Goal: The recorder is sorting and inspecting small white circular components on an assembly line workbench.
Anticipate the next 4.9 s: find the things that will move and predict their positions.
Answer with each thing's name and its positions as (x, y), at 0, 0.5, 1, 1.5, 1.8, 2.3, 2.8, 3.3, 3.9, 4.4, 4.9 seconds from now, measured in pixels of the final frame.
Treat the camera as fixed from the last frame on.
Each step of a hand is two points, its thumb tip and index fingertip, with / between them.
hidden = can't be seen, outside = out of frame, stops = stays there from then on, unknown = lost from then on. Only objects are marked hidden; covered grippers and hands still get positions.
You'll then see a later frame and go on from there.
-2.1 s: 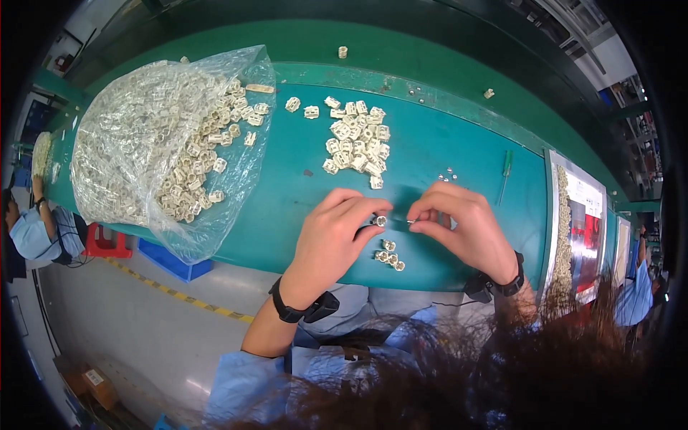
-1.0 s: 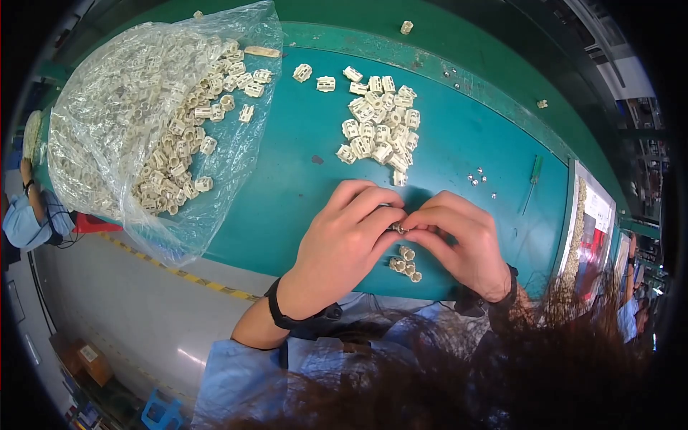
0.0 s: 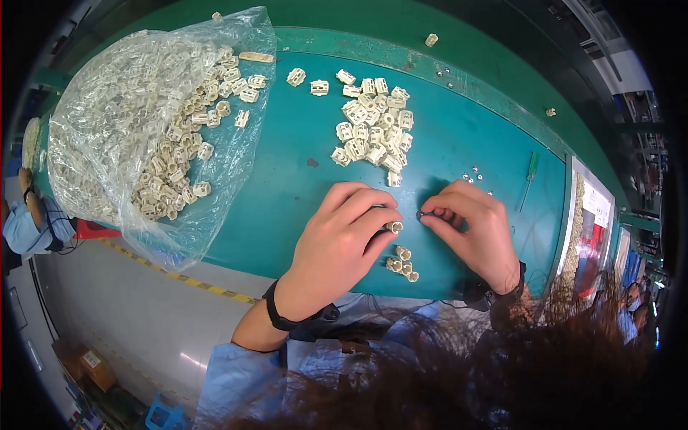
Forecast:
white plastic socket: (397, 227) (397, 227) (393, 229) (396, 230) (397, 230) (407, 243) stops
white plastic socket: (393, 178) (393, 178) (393, 178) (393, 178) (393, 178) (393, 178) (393, 178) (383, 207) (393, 217) stops
small metal contact: (421, 215) (413, 218) (399, 229) (398, 229) hidden hidden hidden hidden hidden hidden hidden
small metal contact: hidden hidden hidden hidden hidden (464, 175) (450, 189) (434, 205) (427, 218) (425, 211) (397, 218)
right hand: (425, 222)/(427, 209) (420, 227)/(420, 215) (406, 238)/(406, 224) (406, 238)/(405, 223) (469, 193)/(471, 177) (472, 188)/(473, 175) (438, 211)/(436, 203) (440, 210)/(436, 197) (431, 223)/(430, 213) (432, 219)/(430, 207) (405, 226)/(405, 211)

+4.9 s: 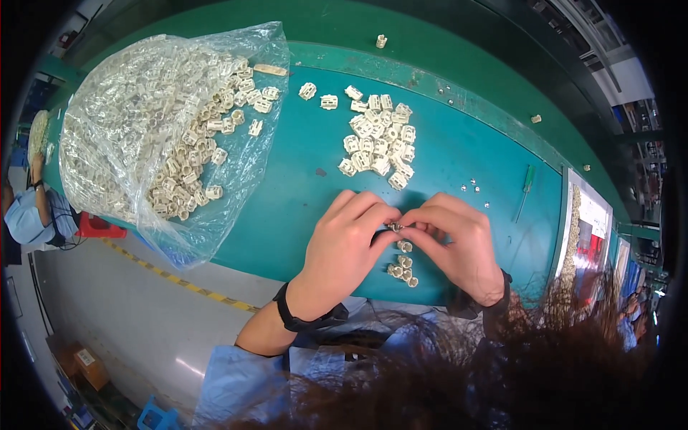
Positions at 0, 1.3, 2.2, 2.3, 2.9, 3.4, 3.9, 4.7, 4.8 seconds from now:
white plastic socket: (393, 227) (416, 245) stops
white plastic socket: (398, 181) (398, 181) (392, 200) (391, 202) (399, 222) (401, 225) (401, 227) (403, 258) (405, 257)
small metal contact: hidden (433, 220) hidden hidden (404, 223) (406, 226) (406, 229) hidden hidden
left hand: (394, 235)/(393, 218) (383, 233)/(401, 214) (385, 212)/(395, 199) (386, 212)/(393, 198) (395, 230)/(401, 214) (399, 233)/(407, 210) (400, 235)/(408, 209) (384, 241)/(407, 236) (386, 240)/(407, 236)
right hand: (405, 235)/(407, 221) (434, 226)/(438, 213) (426, 224)/(430, 216) (426, 224)/(429, 216) (410, 229)/(414, 218) (412, 235)/(414, 222) (411, 237)/(413, 222) (469, 198)/(470, 184) (465, 199)/(466, 185)

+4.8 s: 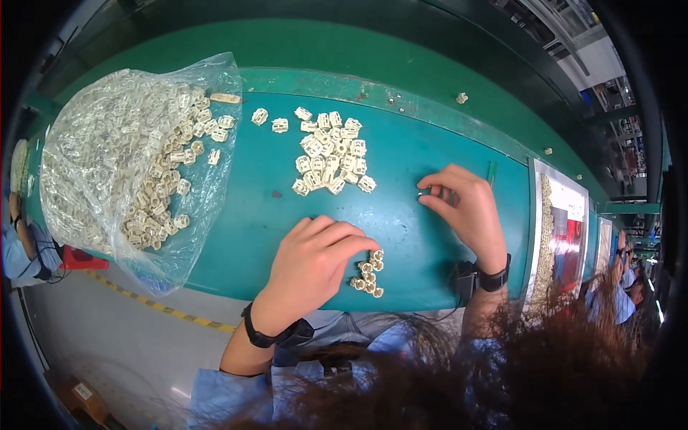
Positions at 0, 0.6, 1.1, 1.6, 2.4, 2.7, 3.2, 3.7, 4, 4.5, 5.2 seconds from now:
white plastic socket: (313, 181) (313, 181) (312, 197) (311, 203) (352, 235) (369, 236) (364, 240) (362, 240) (366, 245) (371, 255) (371, 255)
white plastic socket: (301, 187) (301, 187) hidden hidden hidden hidden hidden hidden hidden hidden (334, 220)
small metal contact: (420, 193) hidden hidden (404, 217) (397, 217) (380, 231) (369, 240) (368, 241) hidden hidden hidden
left hand: (348, 253)/(368, 246) (342, 234)/(354, 223) (312, 212)/(322, 185) (311, 211)/(318, 191) (352, 238)/(351, 231) (360, 246)/(363, 232) (361, 246)/(360, 233) (361, 245)/(360, 234) (355, 254)/(361, 240) (346, 252)/(363, 240) (329, 232)/(325, 210)
right hand: (426, 203)/(425, 189) (422, 203)/(425, 196) (415, 217)/(413, 208) (412, 222)/(411, 207) (404, 222)/(402, 214) (387, 235)/(385, 224) (379, 243)/(377, 233) (378, 245)/(377, 235) (448, 203)/(451, 190) (449, 204)/(454, 200) (401, 224)/(396, 214)

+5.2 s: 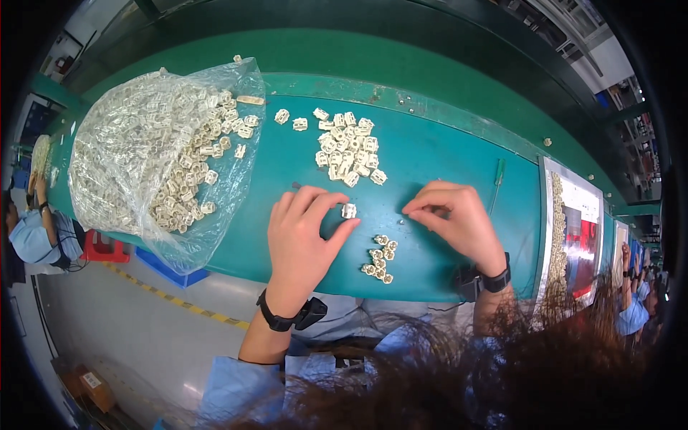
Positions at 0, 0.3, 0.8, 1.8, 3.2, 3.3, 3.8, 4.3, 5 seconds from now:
white plastic socket: (349, 211) (350, 215) (358, 223) (372, 227) (372, 239) (373, 248) (371, 253) stops
white plastic socket: (350, 178) (350, 178) (350, 178) (350, 178) (350, 178) (350, 178) (350, 178) (360, 182) (381, 212)
small metal contact: (401, 221) (401, 221) (393, 217) (372, 207) hidden hidden hidden hidden hidden
left hand: (346, 223)/(342, 202) (350, 226)/(351, 210) (357, 233)/(361, 213) (369, 237)/(369, 222) (353, 250)/(375, 231) (348, 255)/(373, 240) (341, 236)/(356, 208) (356, 197)/(354, 176) (381, 221)/(384, 207)
right hand: (413, 218)/(408, 208) (409, 226)/(405, 217) (398, 235)/(396, 224) (388, 233)/(386, 221) (453, 189)/(453, 179) (451, 194)/(451, 184) (448, 196)/(449, 191) (404, 223)/(397, 215) (402, 227)/(400, 218)

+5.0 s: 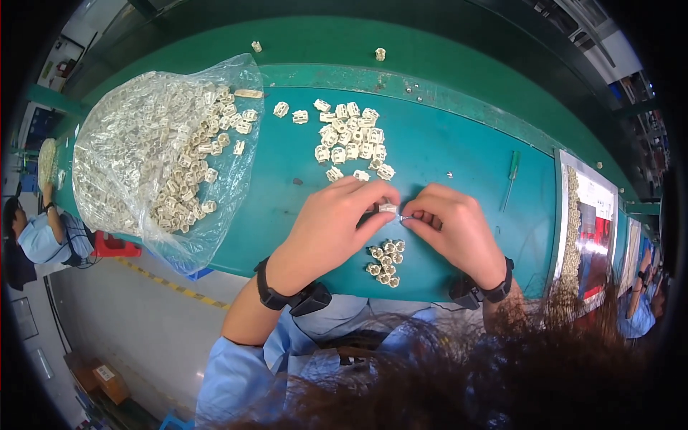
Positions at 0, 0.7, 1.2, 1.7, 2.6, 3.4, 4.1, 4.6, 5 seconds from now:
white plastic socket: (387, 207) (389, 224) (388, 229) (387, 233) (386, 242) stops
white plastic socket: (361, 175) (361, 175) (361, 175) (361, 175) (362, 176) (376, 199) (381, 210) (385, 213) (387, 215)
small metal contact: (403, 217) (397, 222) (392, 227) hidden hidden hidden hidden hidden hidden
small metal contact: hidden hidden hidden hidden hidden (436, 199) (434, 202) (409, 218) (406, 221)
left hand: (387, 216)/(390, 202) (382, 233)/(387, 214) unknown
right hand: (410, 222)/(409, 213) (404, 228)/(401, 215) (398, 233)/(395, 218) (451, 188)/(451, 174) (460, 184)/(457, 175) (447, 204)/(441, 190) (443, 207)/(442, 199) (413, 225)/(411, 213) (413, 225)/(410, 215)

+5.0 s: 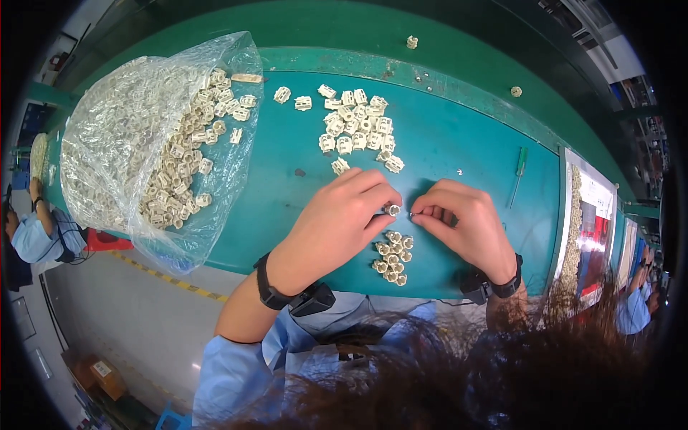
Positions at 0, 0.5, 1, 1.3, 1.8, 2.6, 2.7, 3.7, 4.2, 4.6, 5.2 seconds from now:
white plastic socket: (393, 210) (391, 213) (391, 218) (392, 221) (391, 231) stops
white plastic socket: (340, 166) (340, 166) (340, 166) (340, 166) (340, 166) (340, 166) (340, 166) (363, 188) (387, 202) (385, 203) (388, 209)
small metal contact: (412, 215) (397, 212) (393, 213) hidden hidden hidden hidden hidden hidden hidden hidden
small metal contact: hidden hidden hidden hidden hidden (499, 248) (499, 248) (499, 248) (453, 229) (440, 214) (381, 203)
right hand: (419, 220)/(416, 209) (403, 221)/(401, 208) (405, 218)/(404, 207) (444, 198)/(452, 182) (441, 195)/(451, 187) (452, 181)/(457, 183) (459, 180)/(463, 182) (430, 217)/(432, 205) (425, 222)/(425, 211) (418, 214)/(419, 203) (400, 218)/(401, 207)

